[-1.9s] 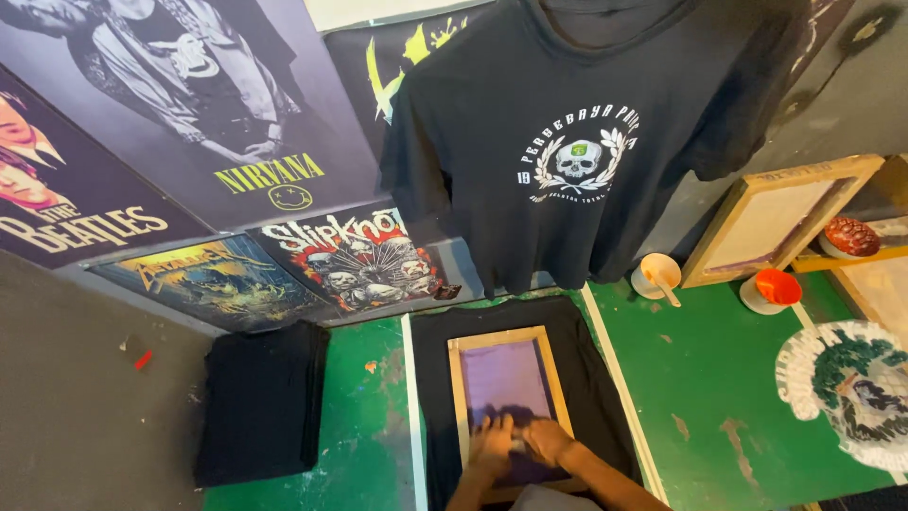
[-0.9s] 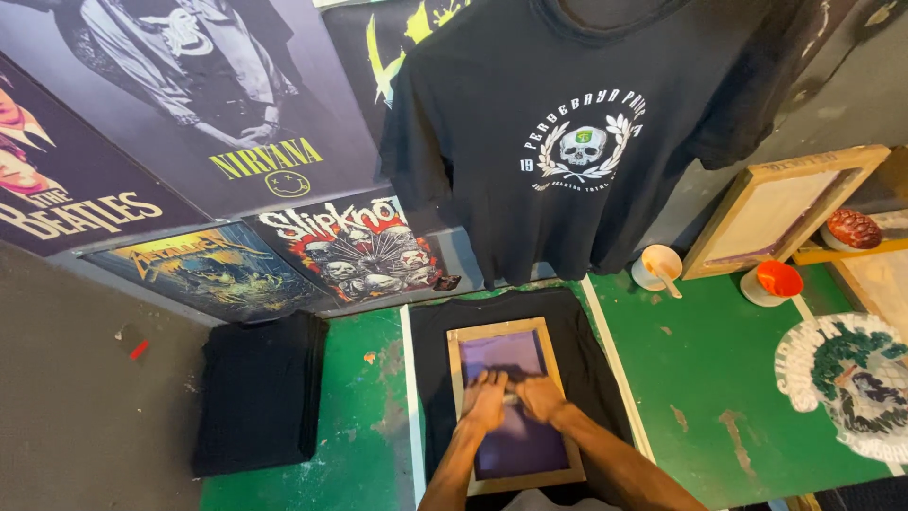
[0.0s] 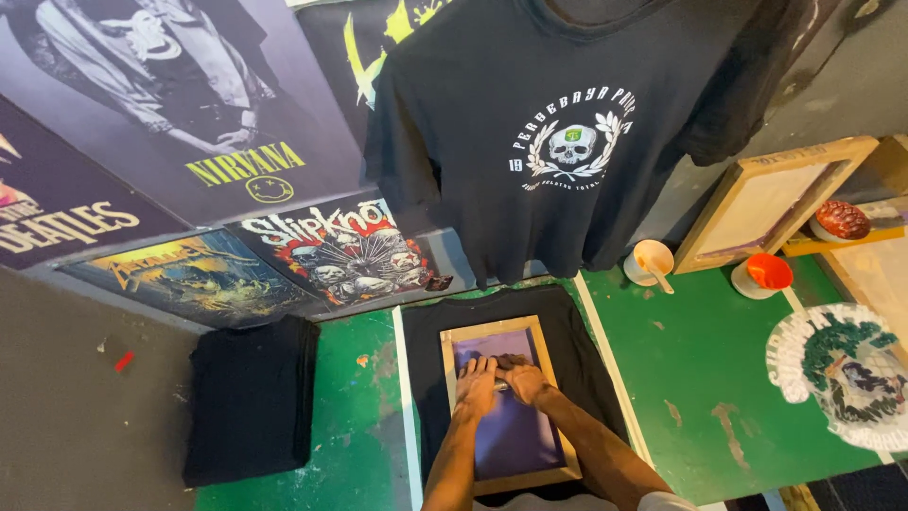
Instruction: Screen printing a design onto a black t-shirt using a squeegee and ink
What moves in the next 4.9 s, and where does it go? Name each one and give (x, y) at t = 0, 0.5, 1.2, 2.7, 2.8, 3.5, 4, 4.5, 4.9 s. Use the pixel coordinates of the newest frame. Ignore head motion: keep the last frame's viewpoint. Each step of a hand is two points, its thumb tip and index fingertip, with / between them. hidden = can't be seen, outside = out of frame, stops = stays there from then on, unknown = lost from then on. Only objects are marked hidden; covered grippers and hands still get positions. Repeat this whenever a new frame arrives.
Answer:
wooden squeegee: (499, 375) (517, 458) (509, 411) (518, 468) (518, 468) (500, 374) (495, 373) (508, 421) (518, 465)
left hand: (496, 393)/(494, 365) (510, 480)/(510, 438) (499, 431)/(503, 397) (509, 484)/(511, 449) (510, 478)/(510, 449) (489, 390)/(493, 360) (493, 391)/(492, 371) (492, 434)/(499, 399) (507, 476)/(510, 442)
right hand: (512, 385)/(486, 369) (525, 470)/(504, 442) (530, 417)/(509, 406) (535, 477)/(513, 462) (531, 472)/(512, 456) (503, 379)/(501, 379) (506, 392)/(488, 377) (529, 429)/(506, 419) (534, 471)/(515, 456)

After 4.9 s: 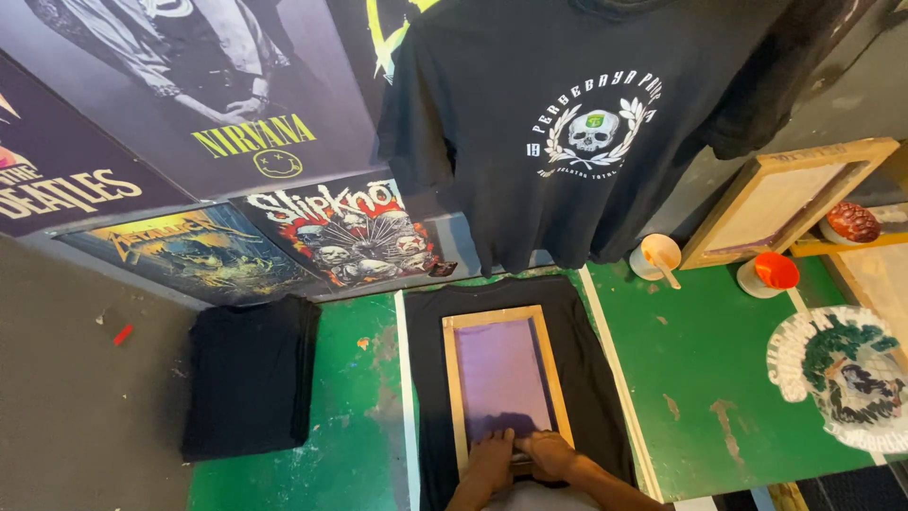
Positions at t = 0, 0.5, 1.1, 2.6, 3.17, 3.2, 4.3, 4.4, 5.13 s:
wooden squeegee: (518, 456) (517, 449) (510, 400) (515, 451) (506, 368) (504, 365) (503, 392) (509, 417) (512, 437)
left hand: (507, 466)/(510, 432) (523, 471)/(511, 429) (497, 413)/(503, 393) (511, 471)/(508, 434) (498, 386)/(498, 350) (498, 382)/(498, 344) (487, 402)/(491, 391) (501, 413)/(501, 395) (504, 443)/(502, 414)
right hand: (533, 462)/(515, 447) (523, 447)/(513, 444) (521, 410)/(524, 399) (517, 462)/(514, 437) (512, 375)/(502, 349) (511, 369)/(501, 343) (511, 392)/(517, 402) (517, 418)/(523, 420) (523, 442)/(527, 441)

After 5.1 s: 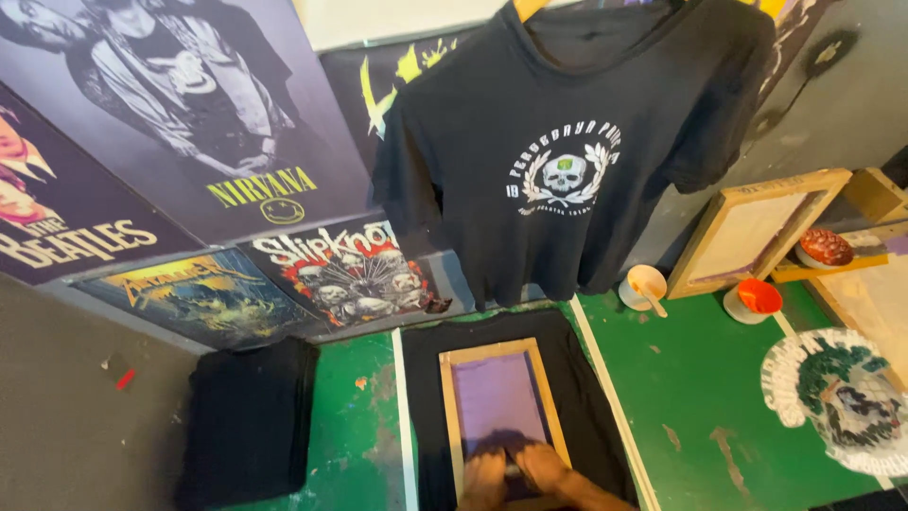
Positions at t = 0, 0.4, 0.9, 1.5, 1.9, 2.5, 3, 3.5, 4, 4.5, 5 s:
wooden squeegee: (512, 467) (491, 396) (496, 401) (508, 466) (512, 493) (489, 411) (485, 408) (485, 410) (505, 490) (495, 437) (492, 412)
left hand: (504, 473)/(501, 443) (482, 408)/(483, 377) (489, 410)/(489, 385) (506, 457)/(498, 433) (504, 480)/(503, 470) (478, 405)/(480, 389) (484, 423)/(479, 388) (475, 410)/(478, 390) (493, 495)/(494, 483) (488, 452)/(485, 413) (489, 410)/(485, 387)
right hand: (523, 473)/(527, 472) (503, 405)/(506, 406) (511, 414)/(511, 415) (515, 466)/(514, 466) (532, 503)/(508, 469) (506, 423)/(507, 426) (490, 412)/(480, 387) (495, 411)/(480, 386) (515, 484)/(519, 489) (506, 444)/(512, 447) (498, 413)/(488, 390)

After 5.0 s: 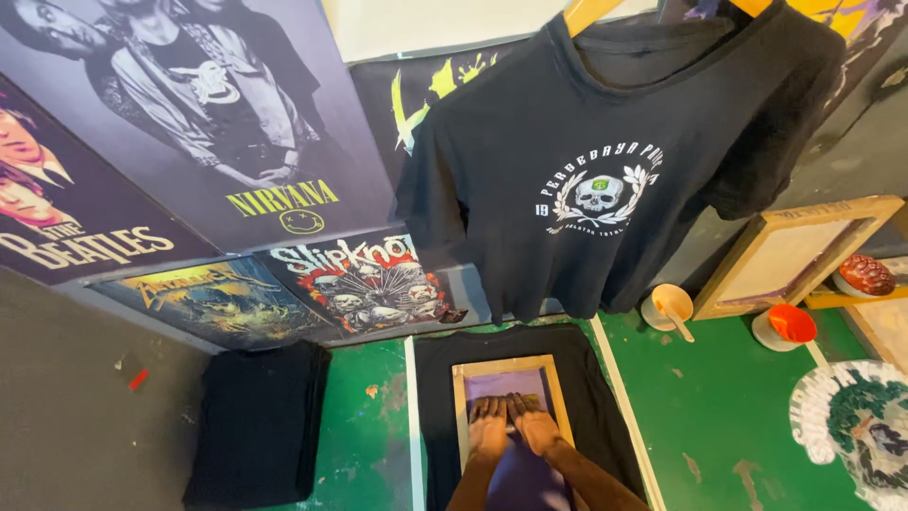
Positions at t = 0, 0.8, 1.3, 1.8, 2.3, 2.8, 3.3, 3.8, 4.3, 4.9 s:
wooden squeegee: (509, 420) (508, 417) (528, 507) (527, 470) (517, 408) (516, 416) (520, 439) (531, 501) (517, 420) (513, 420)
left hand: (507, 418)/(504, 394) (494, 419)/(499, 413) outside/(520, 489) (520, 483)/(517, 469) (510, 414)/(512, 390) (511, 428)/(509, 392) (510, 442)/(510, 412) (537, 498)/(528, 474) (506, 434)/(510, 409) (508, 433)/(511, 406)
right hand: (515, 422)/(505, 397) (521, 424)/(524, 430) outside/(530, 491) (530, 476)/(538, 466) (528, 409)/(513, 384) (524, 418)/(521, 412) (530, 436)/(521, 426) (547, 504)/(545, 497) (528, 427)/(520, 412) (522, 435)/(511, 408)

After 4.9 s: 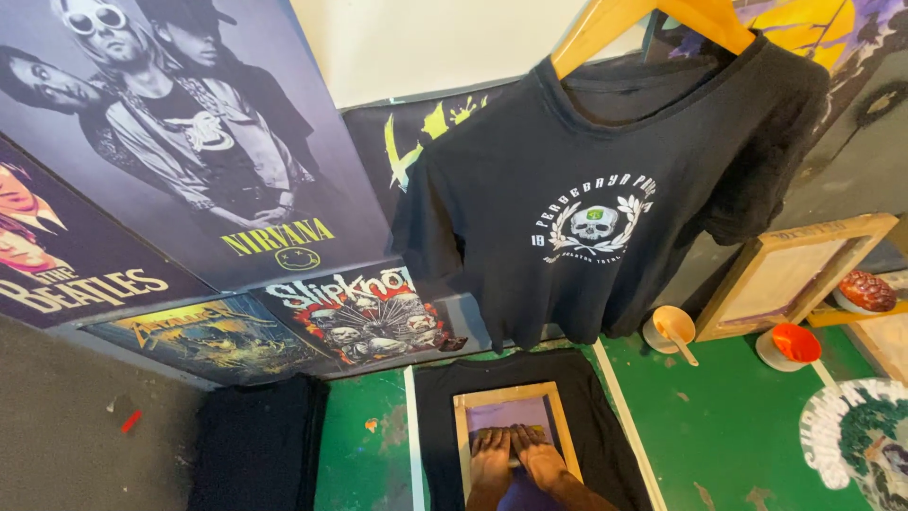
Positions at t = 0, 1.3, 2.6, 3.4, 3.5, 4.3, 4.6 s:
wooden squeegee: (511, 443) (528, 506) (514, 464) outside (523, 482) (517, 455) (519, 458)
left hand: (506, 456)/(508, 428) outside/(518, 498) (499, 457)/(501, 437) (519, 494)/(513, 474) (516, 499)/(513, 457) (514, 461)/(511, 437) (513, 465)/(510, 432)
right hand: (521, 458)/(509, 430) (544, 509)/(543, 504) (527, 456)/(527, 460) unknown

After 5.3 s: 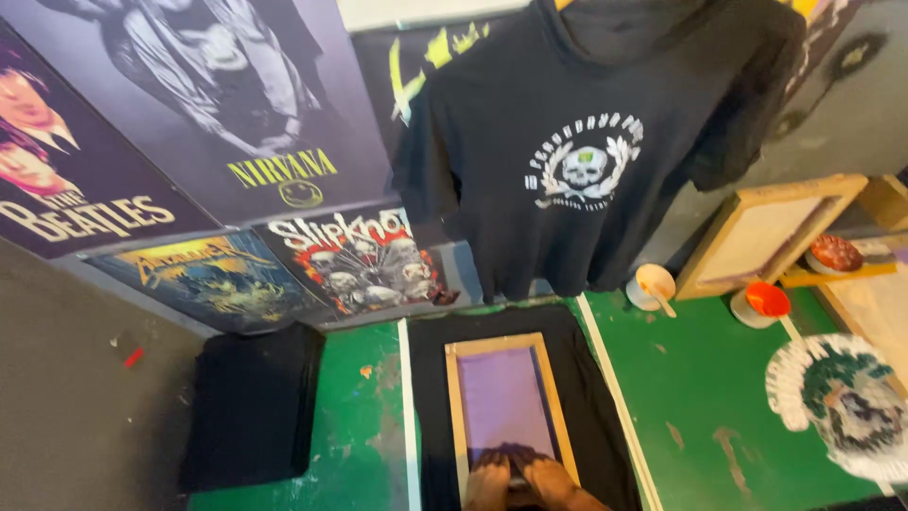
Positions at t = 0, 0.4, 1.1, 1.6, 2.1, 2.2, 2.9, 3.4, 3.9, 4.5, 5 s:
wooden squeegee: (515, 477) (520, 476) (501, 389) (499, 391) (512, 445) (516, 468) (500, 379) (501, 383) (501, 380) (513, 460) (498, 393)
left hand: (506, 471)/(505, 452) (515, 487)/(511, 452) (492, 400)/(492, 377) (504, 422)/(492, 377) (501, 456)/(502, 426) (507, 484)/(509, 451) (488, 388)/(491, 364) (489, 402)/(491, 368) (493, 395)/(492, 371) (497, 473)/(501, 438) (488, 404)/(490, 381)
right hand: (529, 486)/(512, 455) (522, 485)/(517, 456) (511, 400)/(500, 374) (511, 409)/(496, 380) (523, 451)/(532, 446) (527, 472)/(538, 468) (512, 390)/(500, 367) (511, 392)/(502, 376) (504, 389)/(514, 394) (523, 468)/(510, 438) (507, 410)/(501, 380)

